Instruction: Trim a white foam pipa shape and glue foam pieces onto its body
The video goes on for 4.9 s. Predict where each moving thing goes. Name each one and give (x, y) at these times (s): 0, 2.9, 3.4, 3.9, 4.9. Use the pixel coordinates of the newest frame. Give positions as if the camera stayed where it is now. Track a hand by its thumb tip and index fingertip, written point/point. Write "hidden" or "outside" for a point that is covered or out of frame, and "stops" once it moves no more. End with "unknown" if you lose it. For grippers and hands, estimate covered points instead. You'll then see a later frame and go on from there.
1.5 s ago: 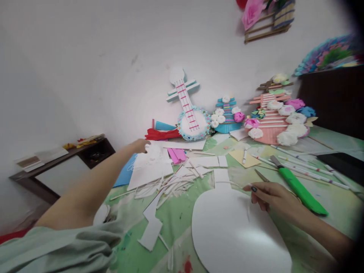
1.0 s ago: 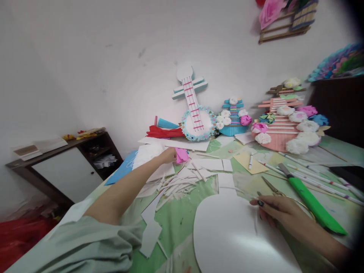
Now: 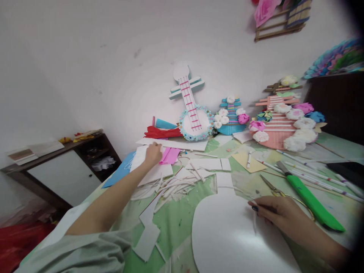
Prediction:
blue and white pipa ornament: (191, 108) (189, 106) (182, 118) (174, 129) (174, 129)
small pink strip: hidden (201, 142) (214, 145) (231, 150) (231, 150)
long white foam board: (175, 144) (179, 138) (184, 142) (190, 146) (190, 146)
left hand: (161, 153)/(163, 148) (194, 147)/(193, 144) unknown

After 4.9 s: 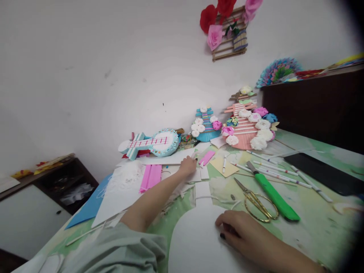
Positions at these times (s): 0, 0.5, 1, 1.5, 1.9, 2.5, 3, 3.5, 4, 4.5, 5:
white foam pipa cutout: (200, 239) (200, 239) (200, 239) (200, 239) (200, 239) (200, 239) (200, 239) (200, 239) (217, 245) (205, 207) (200, 209)
curved white foam piece: hidden (206, 162) (194, 148) (234, 252) (237, 260) stops
left hand: (198, 161)/(192, 161) (204, 164)/(200, 161) (194, 156)/(193, 152) (224, 252)/(222, 218) (195, 173)/(198, 168) (200, 159)/(198, 159) (201, 157)/(199, 158) (225, 199)/(232, 204) outside (187, 254)/(197, 235) (141, 262)/(139, 244)
right hand: (228, 234)/(218, 232) (229, 233)/(219, 234) outside/(218, 240) (238, 200)/(230, 202) (229, 224)/(219, 227) (225, 231)/(222, 239) (226, 231)/(222, 239) (228, 223)/(222, 228) (226, 217)/(221, 217) (228, 211)/(223, 205) (221, 223)/(216, 210)

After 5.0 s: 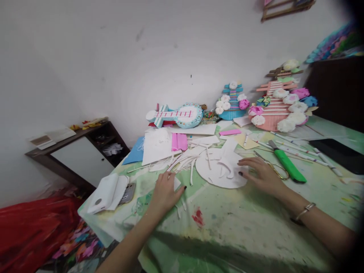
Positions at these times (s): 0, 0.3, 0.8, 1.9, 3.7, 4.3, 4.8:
bunch of white foam strips: (187, 159) (187, 159) (187, 159) (190, 157) hidden (184, 158) (192, 149)
left hand: (182, 185)/(179, 177) (178, 177)/(174, 168) (165, 162)/(166, 159) (182, 163)/(183, 162) unknown
right hand: (241, 173)/(238, 166) (228, 191)/(214, 182) (228, 184)/(218, 178) (227, 182)/(224, 184) (241, 172)/(240, 176) (270, 166)/(266, 166) (262, 154)/(259, 157)

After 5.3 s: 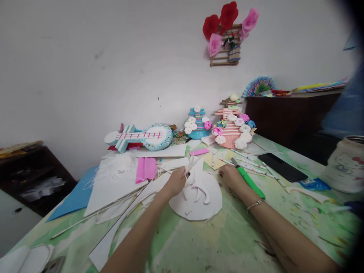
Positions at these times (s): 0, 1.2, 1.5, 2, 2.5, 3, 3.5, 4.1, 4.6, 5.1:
gold scissors: hidden (234, 188) (230, 186) (216, 185) (211, 198) (207, 197) (208, 196) (211, 198) stops
bunch of white foam strips: (191, 167) (186, 168) (184, 164) (178, 161) (183, 167) (182, 167) (186, 167) stops
left hand: (187, 172)/(185, 176) (191, 177)/(190, 174) (187, 174)/(185, 175) (185, 170)/(180, 174) (190, 177)/(185, 178) (188, 176)/(185, 179) (190, 177)/(188, 180) (190, 179)/(189, 181) stops

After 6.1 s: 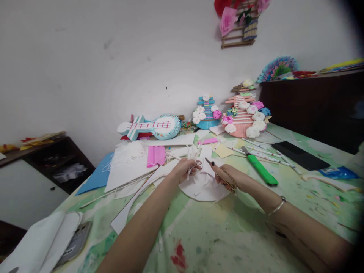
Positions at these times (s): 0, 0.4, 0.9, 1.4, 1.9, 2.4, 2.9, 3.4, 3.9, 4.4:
left hand: (200, 165)/(201, 165) (201, 160)/(199, 163) (199, 167)/(197, 164) (197, 164)/(196, 162) (196, 162)/(195, 164) (190, 167)/(187, 168) (190, 174)/(185, 172) (195, 169)/(189, 171) (197, 172)/(194, 173) (194, 164)/(192, 167)
right hand: (208, 164)/(217, 183) (207, 167)/(216, 187) (206, 169)/(216, 187) (206, 172)/(219, 184) (215, 175)/(228, 188) (211, 167)/(221, 186) (208, 172)/(224, 187) (209, 169)/(219, 192) (205, 171)/(218, 189) (207, 168)/(217, 193)

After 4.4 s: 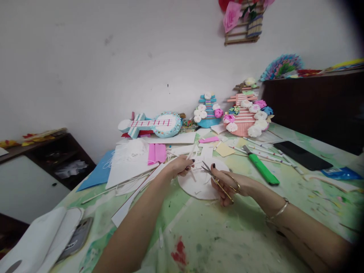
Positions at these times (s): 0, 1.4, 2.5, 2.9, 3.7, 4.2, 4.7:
bunch of white foam strips: (191, 155) (197, 156) (193, 156) (192, 159) stops
left hand: (195, 162)/(193, 165) (200, 161)/(200, 165) (199, 166)/(198, 172) (198, 169)/(198, 175) (201, 171)/(199, 176) (200, 169)/(199, 170) (203, 165)/(200, 168)
right hand: (209, 166)/(218, 192) (202, 181)/(219, 193) (211, 166)/(224, 184) (210, 171)/(222, 187) (207, 174)/(224, 187) (208, 172)/(223, 192) (205, 173)/(221, 187)

